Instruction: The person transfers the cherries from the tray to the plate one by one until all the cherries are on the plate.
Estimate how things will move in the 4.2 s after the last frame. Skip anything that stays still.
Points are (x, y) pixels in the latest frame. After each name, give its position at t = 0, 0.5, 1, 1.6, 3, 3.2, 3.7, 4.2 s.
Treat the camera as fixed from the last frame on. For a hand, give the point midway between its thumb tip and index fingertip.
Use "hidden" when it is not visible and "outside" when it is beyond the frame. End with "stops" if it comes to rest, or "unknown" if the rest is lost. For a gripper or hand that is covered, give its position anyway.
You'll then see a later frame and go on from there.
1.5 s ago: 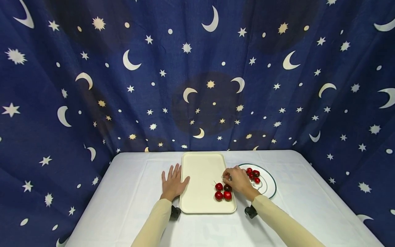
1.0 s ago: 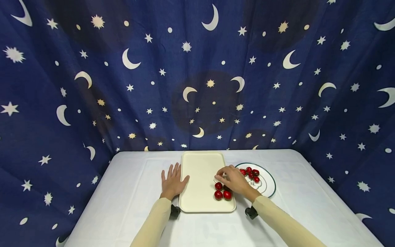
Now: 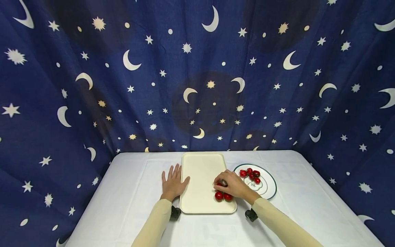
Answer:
red cherry: (220, 185) (220, 185) (223, 181) (233, 171) (241, 176) hidden hidden hidden
right hand: (221, 186) (222, 187) (224, 184) (234, 173) (241, 176) (238, 176) (232, 181) (230, 185)

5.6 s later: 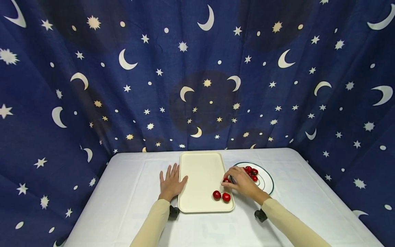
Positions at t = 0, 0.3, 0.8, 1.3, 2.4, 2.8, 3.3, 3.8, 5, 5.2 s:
dark red cherry: (226, 182) (232, 176) (239, 173) (243, 176) (243, 176) (242, 176) (242, 176) (242, 176) hidden hidden
red cherry: (217, 195) (217, 195) (217, 195) (217, 195) (217, 195) (217, 195) (217, 194) (220, 184) (240, 176) (240, 176)
right hand: (230, 183) (235, 178) (242, 175) (246, 177) (229, 181) (223, 190) (223, 196) (227, 186) (247, 176) (247, 176)

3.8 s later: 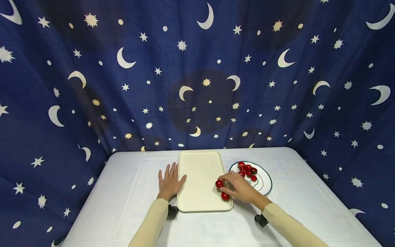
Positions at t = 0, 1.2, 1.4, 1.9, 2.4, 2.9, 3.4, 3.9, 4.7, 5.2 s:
red cherry: (219, 183) (239, 175) (239, 175) (240, 176) (240, 176) (241, 176) (241, 176) (241, 176) hidden hidden
red cherry: (225, 196) (225, 196) (225, 196) (225, 196) (225, 196) (225, 196) (226, 195) (225, 193) (236, 176) (240, 176)
right hand: (226, 186) (245, 175) (246, 175) (247, 174) (236, 178) (229, 190) (229, 196) (230, 195) (241, 178) (246, 177)

